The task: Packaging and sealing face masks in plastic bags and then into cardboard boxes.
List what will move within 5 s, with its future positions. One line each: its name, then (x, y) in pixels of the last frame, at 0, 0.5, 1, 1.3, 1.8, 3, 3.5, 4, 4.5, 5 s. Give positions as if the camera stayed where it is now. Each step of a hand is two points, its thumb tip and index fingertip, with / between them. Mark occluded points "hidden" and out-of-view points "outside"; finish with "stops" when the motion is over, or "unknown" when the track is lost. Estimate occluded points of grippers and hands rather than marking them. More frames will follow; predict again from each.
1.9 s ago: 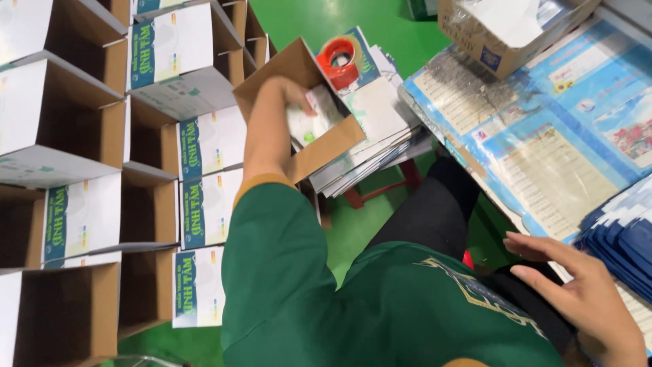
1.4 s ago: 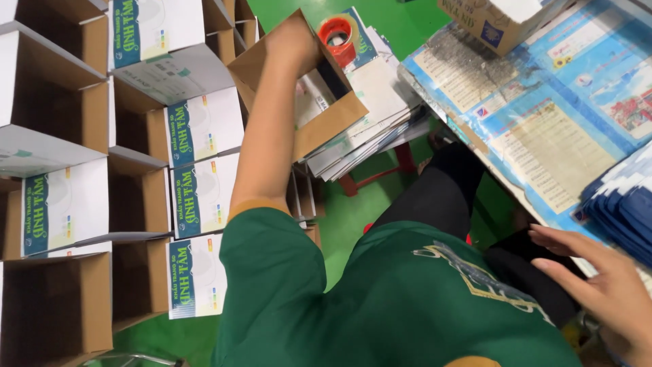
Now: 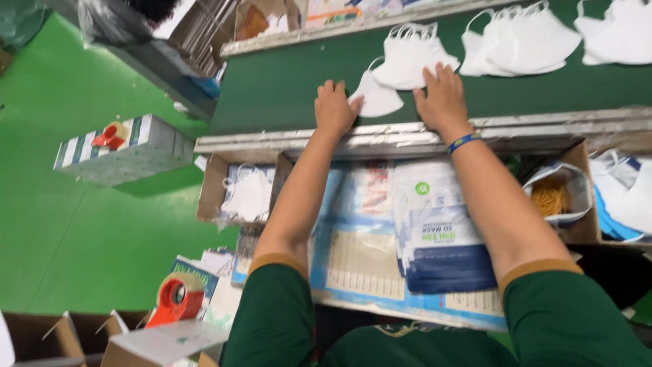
stack of white masks: (407, 63) (413, 57) (411, 69) (382, 154) (343, 287) outside (447, 361) (405, 306) (385, 278) hidden
plastic 5D mask bag: (444, 240) (444, 240) (444, 240) (444, 240) (444, 240) (455, 251) (451, 258) (451, 273) (410, 247) (403, 289)
left hand: (359, 98)/(345, 85) (382, 58)/(368, 52) (403, 78)/(398, 68) (362, 173)/(349, 140) (338, 294)/(324, 262) (431, 358)/(434, 340) (442, 359)/(447, 341) (396, 302)/(403, 277) (381, 270)/(384, 256) (395, 286)/(403, 270)
right hand: (416, 90)/(426, 67) (416, 91)/(430, 66) (445, 74)/(441, 67) (443, 149)/(420, 138) (349, 285)/(339, 268) (470, 302)/(469, 288) (452, 287)/(440, 274) (434, 284)/(429, 266) (389, 294)/(381, 261) (375, 352)/(357, 325)

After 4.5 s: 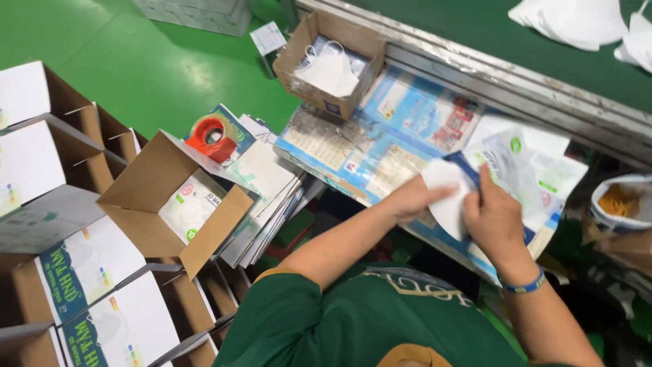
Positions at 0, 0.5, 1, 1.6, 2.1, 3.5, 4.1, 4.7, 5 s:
plastic 5D mask bag: (501, 171) (462, 211) (452, 271) (437, 251) (391, 128) (402, 124) (408, 119) stops
stack of white masks: (570, 20) (570, 20) (570, 20) (570, 20) (570, 20) (463, 181) (402, 186) (368, 229) (476, 281)
left hand: (451, 186)/(457, 178) (450, 209)/(463, 200) (428, 271)/(435, 272) (431, 229)/(428, 221) (450, 75)/(454, 27) (410, 152)/(416, 127) (394, 180)/(399, 161) (390, 202)/(394, 193) (459, 270)/(471, 259)
right hand: (461, 202)/(470, 171) (426, 242)/(420, 214) (450, 266)/(452, 250) (469, 238)/(468, 229) (571, 74)/(579, 61) (458, 197)/(462, 189) (405, 185)/(405, 163) (492, 232)/(494, 220) (510, 240)/(511, 231)

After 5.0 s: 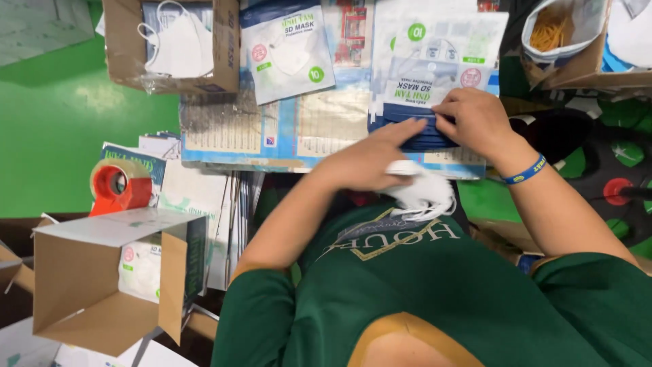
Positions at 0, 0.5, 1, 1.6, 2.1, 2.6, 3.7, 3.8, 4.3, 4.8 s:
stack of white masks: (420, 191) (427, 154) (368, 126) hidden hidden hidden hidden hidden hidden hidden
plastic 5D mask bag: (440, 71) (452, 68) (428, 97) (377, 140) (400, 188) (379, 178) (275, 37) (283, 37) stops
left hand: (404, 184)/(411, 165) (411, 156)/(420, 139) (371, 108)/(371, 98) (374, 137)/(378, 130) (382, 191)/(390, 181) (360, 177)/(345, 146) (274, 24)/outside (285, 9)/outside outside (347, 10)/outside
right hand: (439, 123)/(437, 113) (445, 82)/(430, 75) (378, 127)/(375, 88) (353, 183)/(335, 154) (402, 173)/(397, 162) (387, 161)/(384, 154) outside outside outside outside

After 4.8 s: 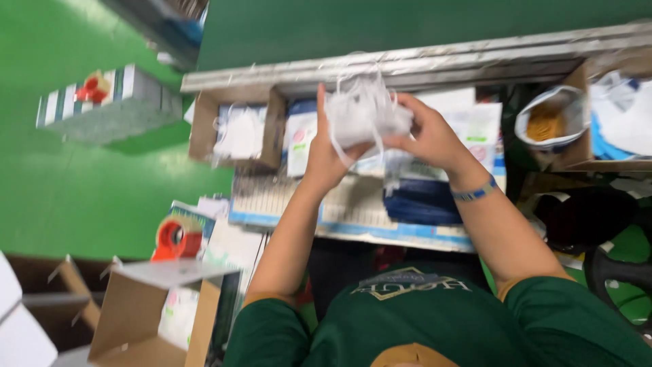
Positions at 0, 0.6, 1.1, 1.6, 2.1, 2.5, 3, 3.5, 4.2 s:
stack of white masks: (367, 114) (339, 239) (339, 291) (447, 292) (425, 265) (372, 212) (344, 238) (373, 242) (367, 221)
plastic 5D mask bag: (448, 158) (448, 158) (448, 158) (453, 182) (465, 186) (439, 186) (439, 183) (433, 190) (424, 201)
left hand: (370, 150)/(316, 94) (342, 230)/(331, 204) (331, 262)/(330, 244) (434, 284)/(434, 265) (411, 257)/(428, 237) (382, 204)/(385, 196) (335, 230)/(337, 210) (370, 235)/(380, 214) (377, 211)/(376, 204)
right hand: (388, 139)/(383, 105) (334, 243)/(330, 220) (393, 259)/(385, 246) (458, 218)/(458, 210) (450, 205)/(436, 198) (387, 223)/(383, 195) (417, 202)/(406, 186) (404, 214)/(398, 192) (377, 232)/(373, 203)

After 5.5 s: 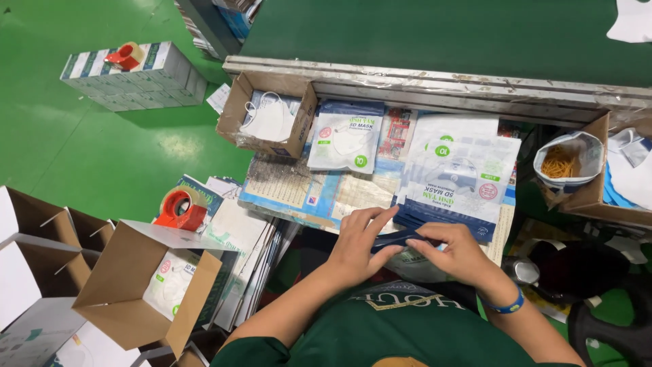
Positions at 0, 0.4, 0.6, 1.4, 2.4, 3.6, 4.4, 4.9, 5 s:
plastic 5D mask bag: (413, 255) (410, 250) (429, 228) (347, 135) (342, 128) stops
stack of white masks: hidden hidden hidden (592, 34) (592, 34) outside (401, 98) (332, 205) (334, 206)
left hand: (396, 248)/(395, 214) (390, 231)/(383, 227) (382, 204)/(381, 198) (370, 120)/(355, 91) (370, 191)/(366, 173) (412, 56)/(397, 44) (399, 136)/(392, 107) (344, 204)/(334, 177) (344, 202)/(336, 177)
right hand: (413, 245)/(414, 239) (434, 234)/(432, 230) (465, 212)/(472, 217) (488, 203)/(486, 190) (472, 205)/(505, 186) (470, 21)/outside (422, 131)/(420, 102) (356, 199)/(353, 184) (359, 201)/(351, 183)

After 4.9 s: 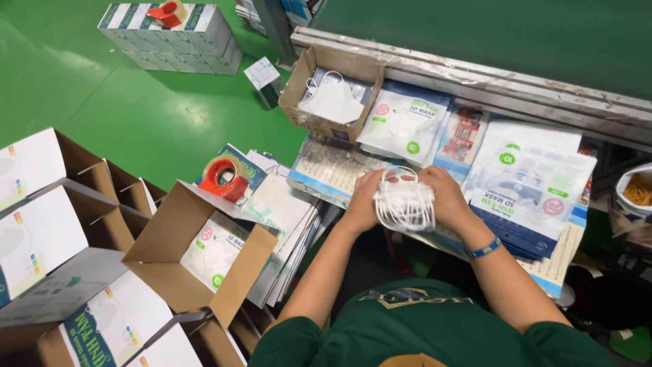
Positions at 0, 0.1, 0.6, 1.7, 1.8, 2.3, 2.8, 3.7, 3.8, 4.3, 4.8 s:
stack of white masks: (404, 201) (405, 203) (408, 198) (503, 277) (512, 283) (474, 290) (464, 295) (455, 253) (448, 227) (422, 273) (444, 253)
plastic 5D mask bag: (525, 196) (525, 196) (525, 196) (530, 207) (530, 209) (512, 192) (508, 192) (517, 196) (538, 200) (514, 201) (535, 232)
left hand: (396, 203)/(392, 173) (396, 200)/(393, 173) (401, 200)/(402, 182) (464, 277)/(466, 266) (478, 285)/(482, 276) (469, 271)/(482, 265) (469, 275)/(463, 271) (473, 222)/(478, 210) (470, 205)/(468, 201) (435, 241)/(452, 216) (464, 225)/(469, 217)
right hand: (410, 199)/(408, 183) (412, 203)/(407, 182) (412, 201)/(420, 193) (519, 241)/(519, 229) (518, 243)/(518, 232) (511, 230)/(506, 215) (505, 230)/(503, 218) (509, 218)/(505, 202) (483, 223)/(488, 198) (510, 221)/(507, 216) (482, 237)/(486, 220)

